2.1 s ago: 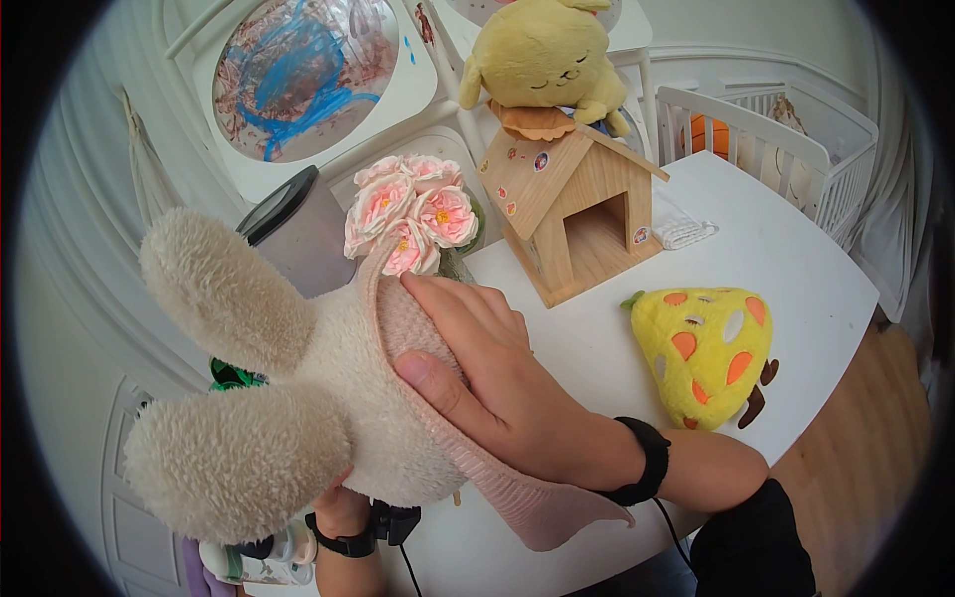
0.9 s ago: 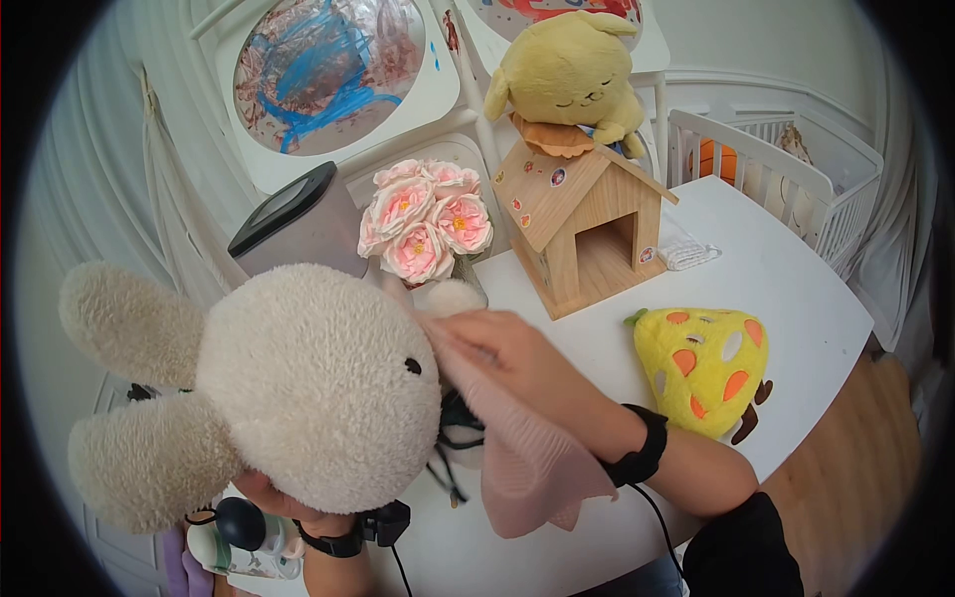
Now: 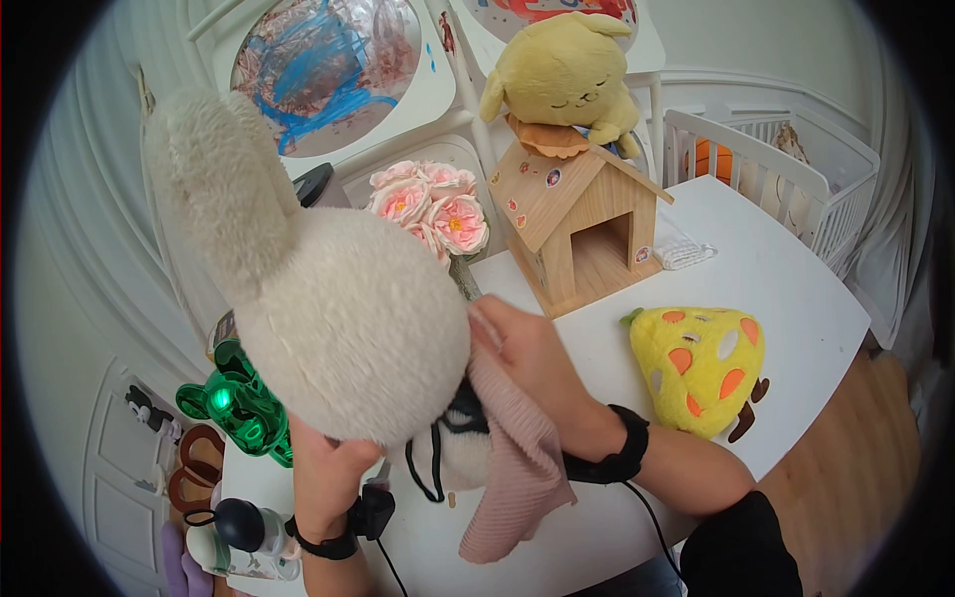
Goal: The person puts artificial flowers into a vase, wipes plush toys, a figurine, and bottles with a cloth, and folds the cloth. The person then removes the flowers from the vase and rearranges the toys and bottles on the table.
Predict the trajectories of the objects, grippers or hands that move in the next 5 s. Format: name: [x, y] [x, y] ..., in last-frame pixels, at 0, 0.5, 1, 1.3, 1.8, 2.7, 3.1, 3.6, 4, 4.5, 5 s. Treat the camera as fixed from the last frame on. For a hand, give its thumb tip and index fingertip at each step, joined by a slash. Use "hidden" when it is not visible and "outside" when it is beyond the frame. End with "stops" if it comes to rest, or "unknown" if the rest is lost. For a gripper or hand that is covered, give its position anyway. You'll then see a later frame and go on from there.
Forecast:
white plush rabbit: [366, 336] [313, 325] [280, 344] [299, 333] [306, 365] [286, 323] [310, 306] [299, 306] [289, 321] [326, 322] [245, 338]
pink cloth: [518, 455] [484, 446] [560, 269] [559, 324] [504, 359] [488, 316] [490, 313] [516, 298] [463, 334] [573, 295] [368, 327]
left hand: [377, 428]/[328, 350] [383, 407]/[360, 361] [333, 422]/[310, 377] [321, 432]/[311, 390] [308, 423]/[306, 394] [316, 399]/[321, 325] [343, 375]/[312, 345] [278, 388]/[311, 321] [318, 408]/[340, 327] [430, 431]/[410, 361] [369, 389]/[359, 341]
right hand: [459, 333]/[466, 332] [455, 340]/[451, 324] [572, 226]/[546, 200] [446, 352]/[420, 303] [479, 299]/[454, 297] [489, 340]/[463, 275] [506, 304]/[465, 283] [539, 290]/[483, 294] [491, 344]/[456, 344] [568, 309]/[505, 237] [405, 411]/[388, 326]

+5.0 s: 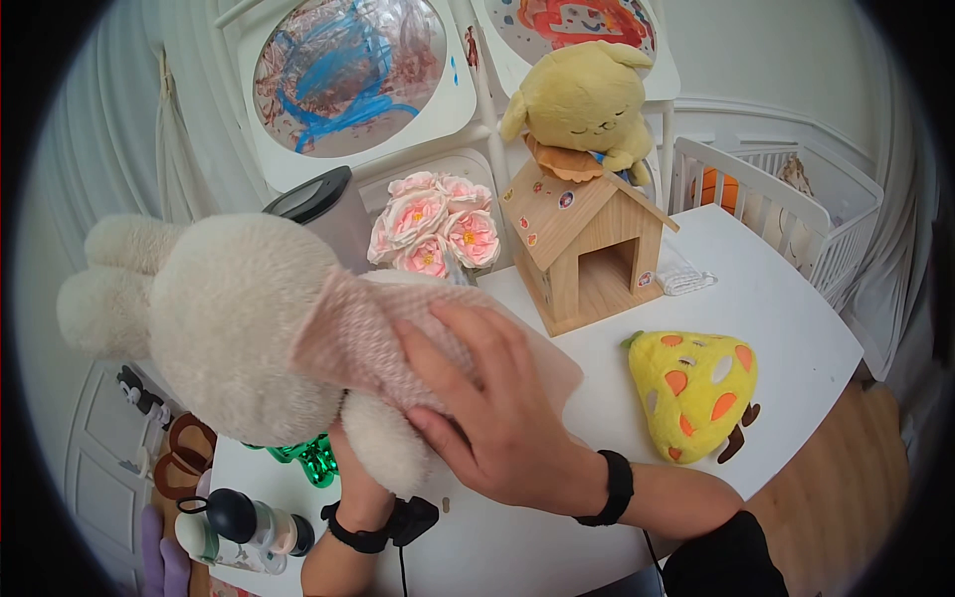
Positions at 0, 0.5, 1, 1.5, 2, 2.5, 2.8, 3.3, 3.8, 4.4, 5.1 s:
white plush rabbit: [261, 331] [286, 335] [322, 346] [297, 377] [301, 371] [320, 324] [374, 299] [562, 393] [804, 114] [684, 182] [682, 181]
pink cloth: [391, 331] [429, 299] [477, 285] [464, 321] [489, 509] [510, 300] [512, 338] [721, 306] [817, 283] [712, 279] [750, 268]
left hand: [382, 390]/[372, 343] [439, 438]/[395, 375] [413, 434]/[395, 370] [405, 424]/[414, 365] [365, 416]/[405, 366] [299, 415]/[356, 369] [379, 441]/[382, 381] [398, 425]/[416, 381] [340, 432]/[390, 395] [446, 429]/[462, 395] [459, 456]/[475, 418]
right hand: [420, 412]/[412, 331] [462, 377]/[447, 285] [505, 321]/[465, 328] [480, 336]/[430, 351] [425, 404]/[403, 433] [506, 314]/[485, 300] [511, 322]/[502, 273] [599, 519]/[575, 505] [794, 191]/[787, 186] [683, 241]/[682, 233] [717, 225]/[715, 206]

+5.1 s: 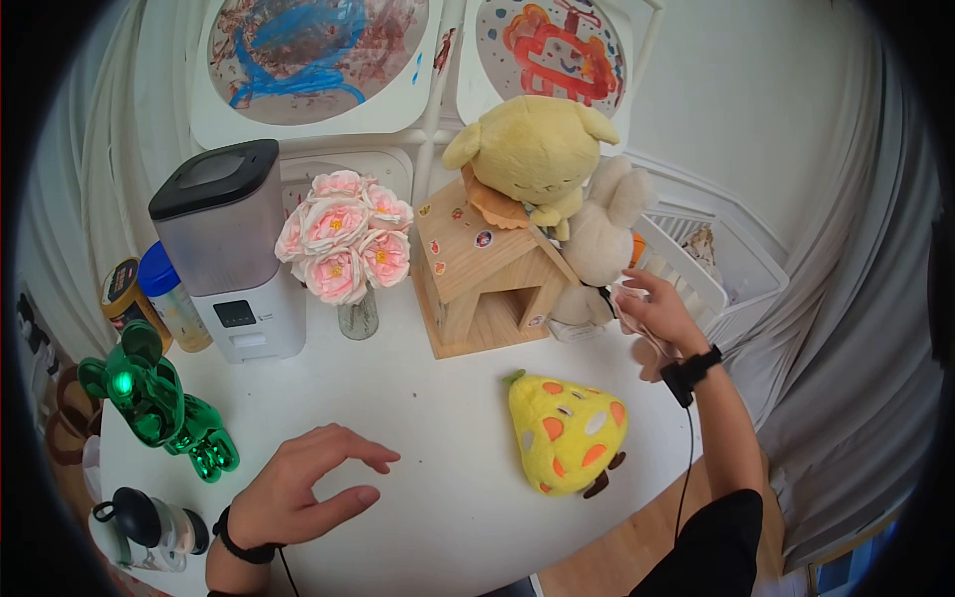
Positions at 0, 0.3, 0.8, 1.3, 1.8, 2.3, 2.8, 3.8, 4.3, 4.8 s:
pink cloth: [642, 340] [647, 365] [608, 442] [540, 437] [424, 495] [419, 538] [368, 517] [344, 449] [355, 375] [423, 337]
yellow spotted plush pear: [567, 433] [567, 433] [553, 449] [392, 467] [343, 475] [355, 484] [354, 461] [342, 466] [362, 486] [385, 425]
left hand: [375, 497]/[388, 463] [403, 538]/[417, 500] [415, 531]/[414, 493] [404, 507]/[371, 434] [355, 464]/[324, 418] [372, 476]/[344, 428] [373, 473]/[344, 426] [343, 447]/[329, 413] [361, 470]/[351, 435] [324, 426]/[308, 391]
right hand: [622, 297]/[623, 277] [624, 325]/[632, 327] [585, 438]/[582, 411] [575, 370]/[546, 358] [478, 494]/[472, 474] [462, 491]/[505, 479] [396, 468]/[406, 459] [351, 442]/[341, 400] [390, 385]/[364, 396] [459, 342]/[425, 348]

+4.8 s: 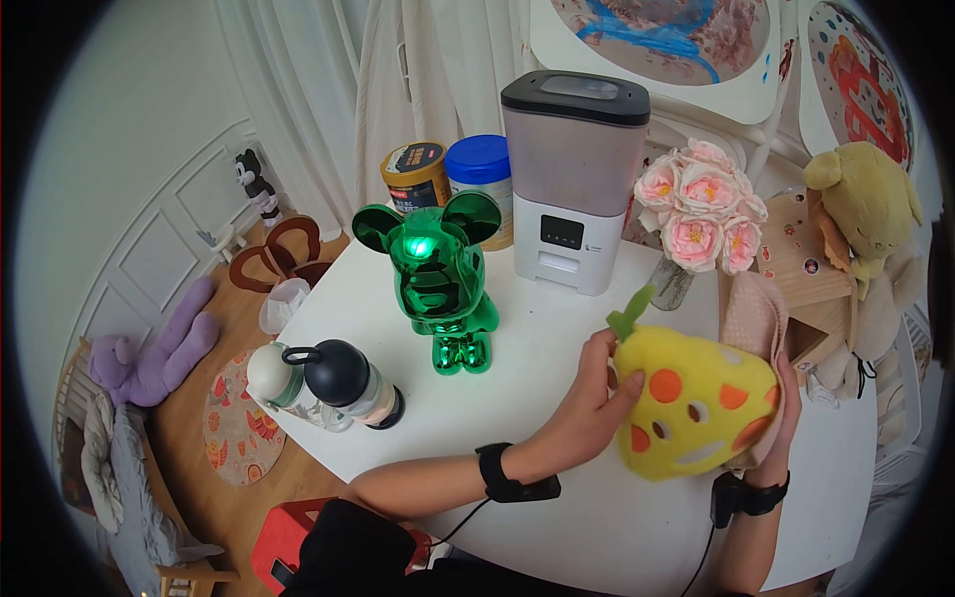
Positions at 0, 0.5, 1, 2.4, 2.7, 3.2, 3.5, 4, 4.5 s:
pink cloth: [757, 336] [628, 443] [681, 407] [636, 432] [700, 379] [705, 379] [615, 435] [705, 394] [792, 351]
yellow spotted plush pear: [691, 403] [629, 384] [627, 480] hidden [627, 410] [628, 308] [639, 342] [653, 459] [677, 392]
left hand: [643, 380]/[635, 339] [641, 383]/[630, 338] [657, 441]/[658, 394] [624, 457]/[646, 412] [632, 427]/[637, 384] [584, 336]/[604, 291] [618, 359]/[629, 318] [645, 491]/[684, 419] [620, 370]/[606, 300]
right hand: [786, 355]/[752, 347] [654, 468]/[651, 404] [699, 422]/[672, 389] [647, 462]/[677, 369] [708, 415]/[697, 361] [703, 416]/[733, 337] [629, 460]/[659, 378] [726, 393]/[706, 361] [782, 371]/[723, 357]

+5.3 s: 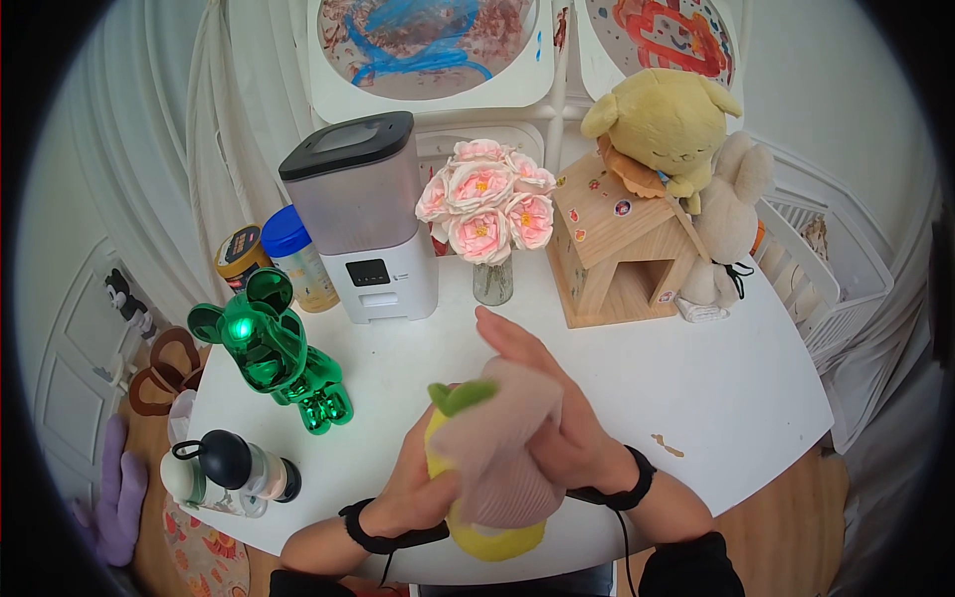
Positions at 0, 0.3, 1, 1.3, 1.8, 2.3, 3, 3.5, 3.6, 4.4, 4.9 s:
pink cloth: [504, 445] [516, 367] [445, 454] [515, 436] [442, 402] [407, 467] [528, 354] [419, 484] [409, 509] [515, 363] [425, 434]
yellow spotted plush pear: [470, 507] [447, 468] [423, 386] [477, 487] [432, 469] [483, 557] [458, 447] [430, 369] [433, 381] [454, 456] [436, 342]
left hand: [483, 460]/[478, 396] [437, 502]/[442, 413] [449, 381]/[443, 336] [496, 481]/[487, 403] [408, 426]/[411, 372] [457, 465]/[475, 417] [334, 397]/[376, 367] [388, 363]/[439, 361] [397, 387]/[413, 372] [374, 489]/[363, 400] [405, 382]/[419, 350]
right hand: [499, 416]/[482, 336] [511, 350]/[483, 367] [484, 453]/[455, 358] [499, 417]/[489, 337] [463, 485]/[446, 377] [475, 488]/[431, 410] [548, 333]/[490, 346] [478, 511]/[442, 420] [458, 531]/[415, 448] [527, 345]/[478, 363] [476, 443]/[480, 354]

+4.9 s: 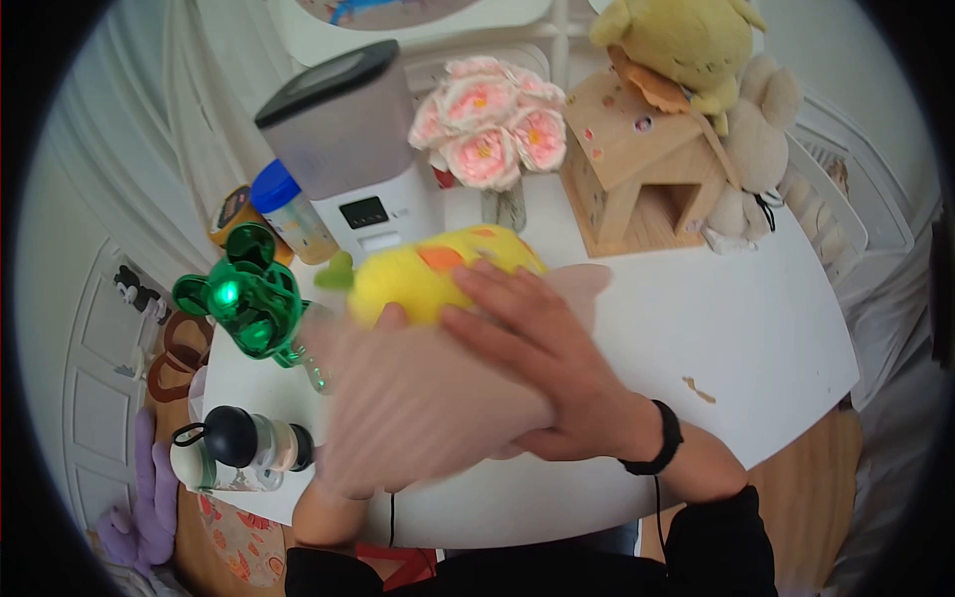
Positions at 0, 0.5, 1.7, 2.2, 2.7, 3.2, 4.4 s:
pink cloth: [425, 396] [490, 368] [505, 351] [552, 312] [552, 366] [538, 334] [525, 336]
yellow spotted plush pear: [436, 281] [533, 460] [496, 474] [447, 382] [437, 339] [453, 413] [444, 441]
left hand: [399, 332]/[418, 292] [452, 439]/[457, 384] [457, 364]/[475, 319] [310, 305]/[357, 298] [409, 303]/[432, 275] [467, 412]/[468, 309] [391, 446]/[414, 349]
right hand: [488, 402]/[487, 291] [516, 359]/[528, 239] [487, 393]/[497, 300] [532, 278]/[506, 272] [497, 408]/[488, 319] [493, 383]/[539, 250] [525, 294]/[489, 321]

